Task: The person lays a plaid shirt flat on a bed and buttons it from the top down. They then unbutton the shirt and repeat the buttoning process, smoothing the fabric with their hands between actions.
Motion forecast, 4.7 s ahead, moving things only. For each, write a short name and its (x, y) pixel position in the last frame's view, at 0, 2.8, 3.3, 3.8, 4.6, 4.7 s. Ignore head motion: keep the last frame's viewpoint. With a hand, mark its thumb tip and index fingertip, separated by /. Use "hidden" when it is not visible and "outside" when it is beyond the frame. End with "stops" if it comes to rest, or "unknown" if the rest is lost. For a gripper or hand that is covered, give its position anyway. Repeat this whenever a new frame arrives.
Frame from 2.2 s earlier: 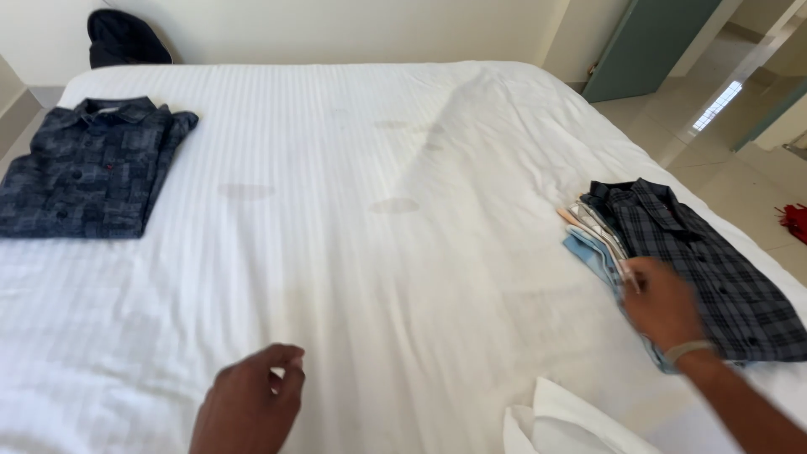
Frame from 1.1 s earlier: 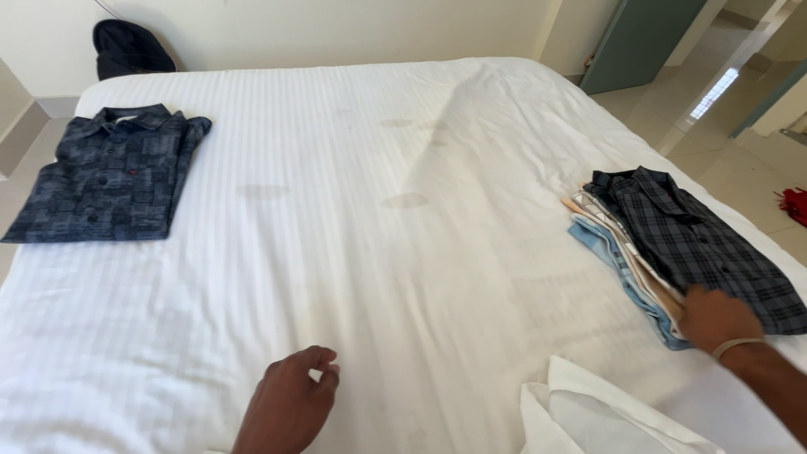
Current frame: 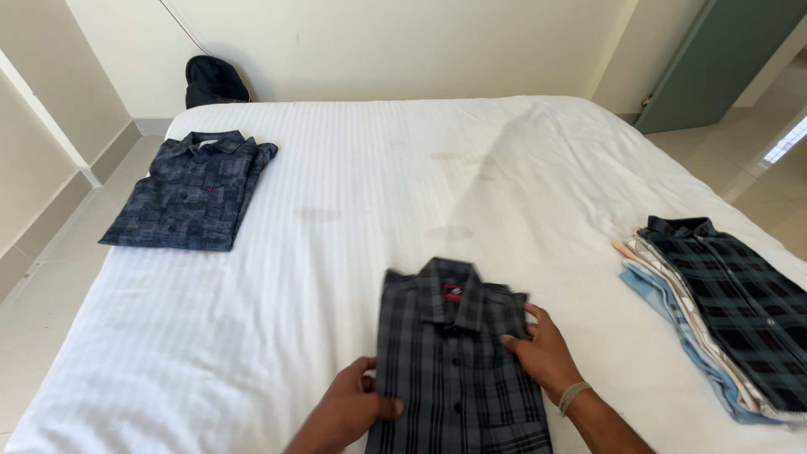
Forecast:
gray and black plaid shirt: (456, 372) (549, 231) (430, 255) (425, 272) (428, 378) (428, 372)
left hand: (396, 406)/(384, 370) (335, 86)/outside (322, 317)/(272, 313) (264, 344)/(251, 341) (404, 347)/(396, 336) (405, 338)/(401, 329)

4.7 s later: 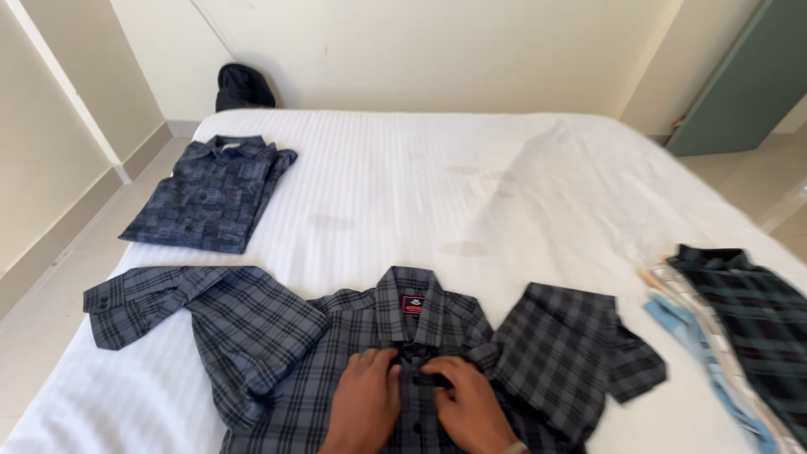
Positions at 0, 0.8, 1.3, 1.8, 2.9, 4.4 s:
gray and black plaid shirt: (414, 404) (410, 412) (415, 422) (418, 425) (422, 425) (414, 410)
left hand: (397, 365)/(394, 355) (409, 345)/(408, 351) (420, 352)/(414, 355) (415, 358)/(415, 353) (419, 366)/(419, 357) (410, 368)/(400, 345)
right hand: (437, 390)/(427, 365) (422, 352)/(415, 354) (425, 353)/(414, 366) (429, 353)/(420, 370) (428, 343)/(425, 368) (418, 388)/(413, 353)

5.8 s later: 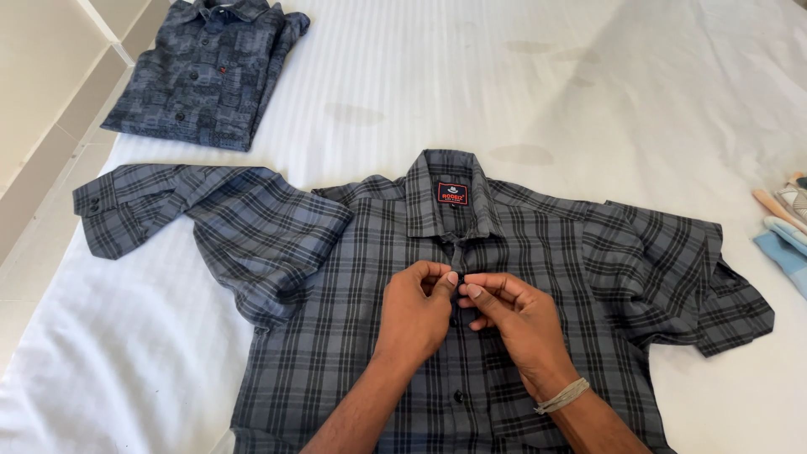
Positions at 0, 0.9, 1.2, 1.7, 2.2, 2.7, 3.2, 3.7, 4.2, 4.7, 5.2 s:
gray and black plaid shirt: (456, 347) (460, 345) (460, 354) (464, 362) (466, 363) (470, 350) (462, 329) (455, 375) (468, 374) (462, 373) (466, 366)
left hand: (452, 273)/(449, 275) (452, 278)/(450, 280) (457, 284)/(456, 287) (459, 289)/(457, 286) (467, 301)/(469, 285) (466, 297)/(470, 272) (423, 299)/(413, 261) (449, 358)/(440, 322) (453, 319)/(447, 323) (457, 318)/(451, 323) (457, 320)/(457, 320)
right hand: (473, 289)/(465, 278) (470, 286)/(462, 292) (472, 292)/(466, 304) (473, 291)/(466, 304) (477, 289)/(465, 303) (481, 283)/(466, 286) (490, 308)/(490, 271) (476, 360)/(462, 338) (479, 331)/(463, 315) (470, 329)/(458, 326) (468, 325)/(460, 326)

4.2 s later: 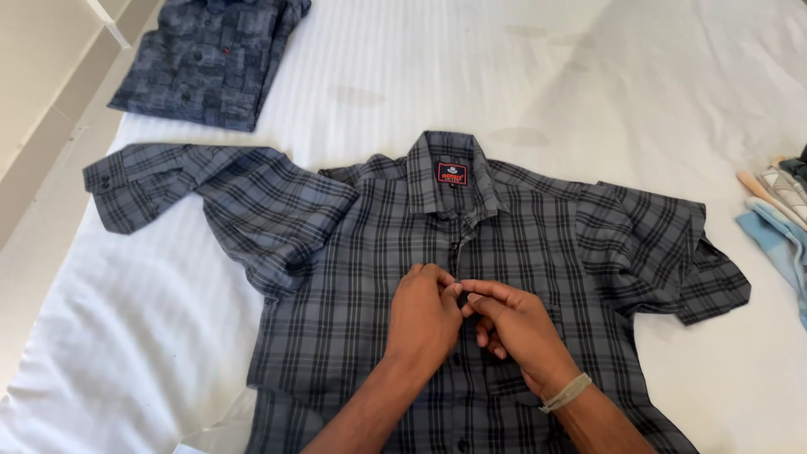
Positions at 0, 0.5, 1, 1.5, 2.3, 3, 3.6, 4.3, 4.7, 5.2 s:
gray and black plaid shirt: (464, 340) (458, 339) (463, 333) (464, 334) (465, 323) (468, 320) (470, 321) (456, 306) (454, 292) (459, 280)
left hand: (451, 286)/(445, 291) (455, 286)/(449, 291) (455, 287)/(455, 287) (458, 290)/(456, 291) (457, 289)/(455, 288) (462, 294)/(462, 293) (465, 286)/(467, 286) (407, 233)/(410, 218) (340, 139)/(326, 133) (442, 314)/(436, 302)
right hand: (476, 299)/(460, 285) (467, 296)/(455, 294) (465, 293)/(457, 295) (464, 290)/(459, 299) (466, 292)/(460, 302) (466, 290)/(467, 300) (474, 284)/(463, 299) (510, 256)/(502, 246) (586, 170)/(594, 175) (467, 323)/(462, 285)

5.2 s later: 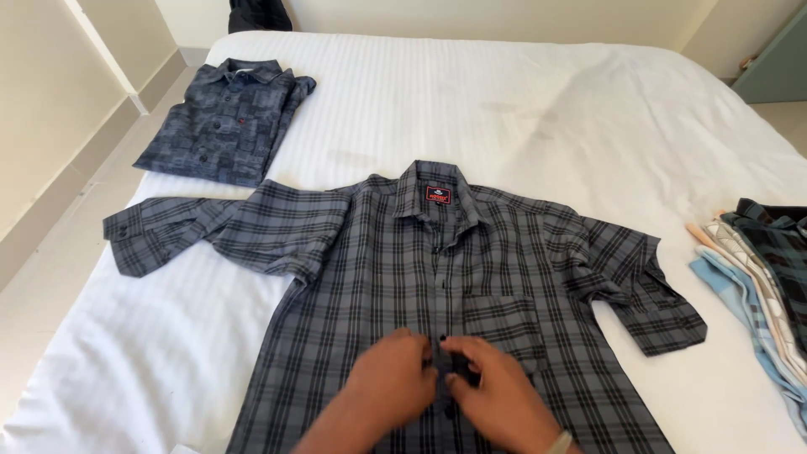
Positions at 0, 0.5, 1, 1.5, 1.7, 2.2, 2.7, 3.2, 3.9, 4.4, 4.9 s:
left hand: (425, 367)/(421, 356) (441, 358)/(424, 347) (438, 355)/(430, 355) (439, 345)/(435, 352) (440, 346)/(438, 351) (442, 351)/(442, 354) (445, 347)/(446, 345) (447, 349)/(448, 347) (441, 346)/(439, 349) (443, 349)/(445, 347) (431, 359)/(438, 320)
right hand: (449, 374)/(443, 338) (452, 358)/(446, 342) (455, 359)/(443, 354) (453, 351)/(446, 360) (452, 350)/(447, 365) (453, 352)/(450, 368) (458, 349)/(450, 364) (459, 350)/(449, 365) (456, 350)/(451, 367) (454, 351)/(448, 365) (452, 357)/(445, 349)

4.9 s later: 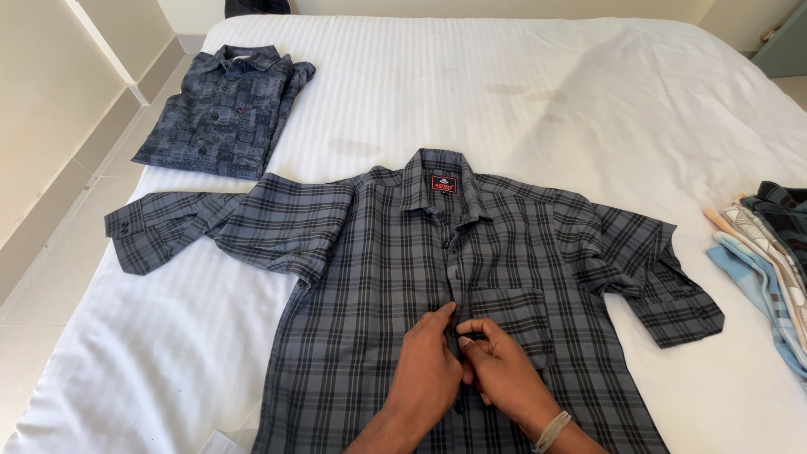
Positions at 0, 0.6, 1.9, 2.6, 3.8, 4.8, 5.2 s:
gray and black plaid shirt: (456, 315) (456, 313) (432, 292) (463, 338) (461, 338) (462, 332) (462, 323)
left hand: (444, 343)/(450, 304) (448, 370)/(467, 309) (449, 354)/(440, 305) (452, 431)/(435, 387) (465, 410)/(450, 408) (468, 360)/(460, 370) (471, 359)/(468, 364)
right hand: (465, 341)/(457, 333) (465, 349)/(466, 317) (436, 281)/(452, 241) (502, 412)/(493, 364) (489, 373)/(484, 331) (484, 365)/(474, 378) (486, 361)/(474, 372)

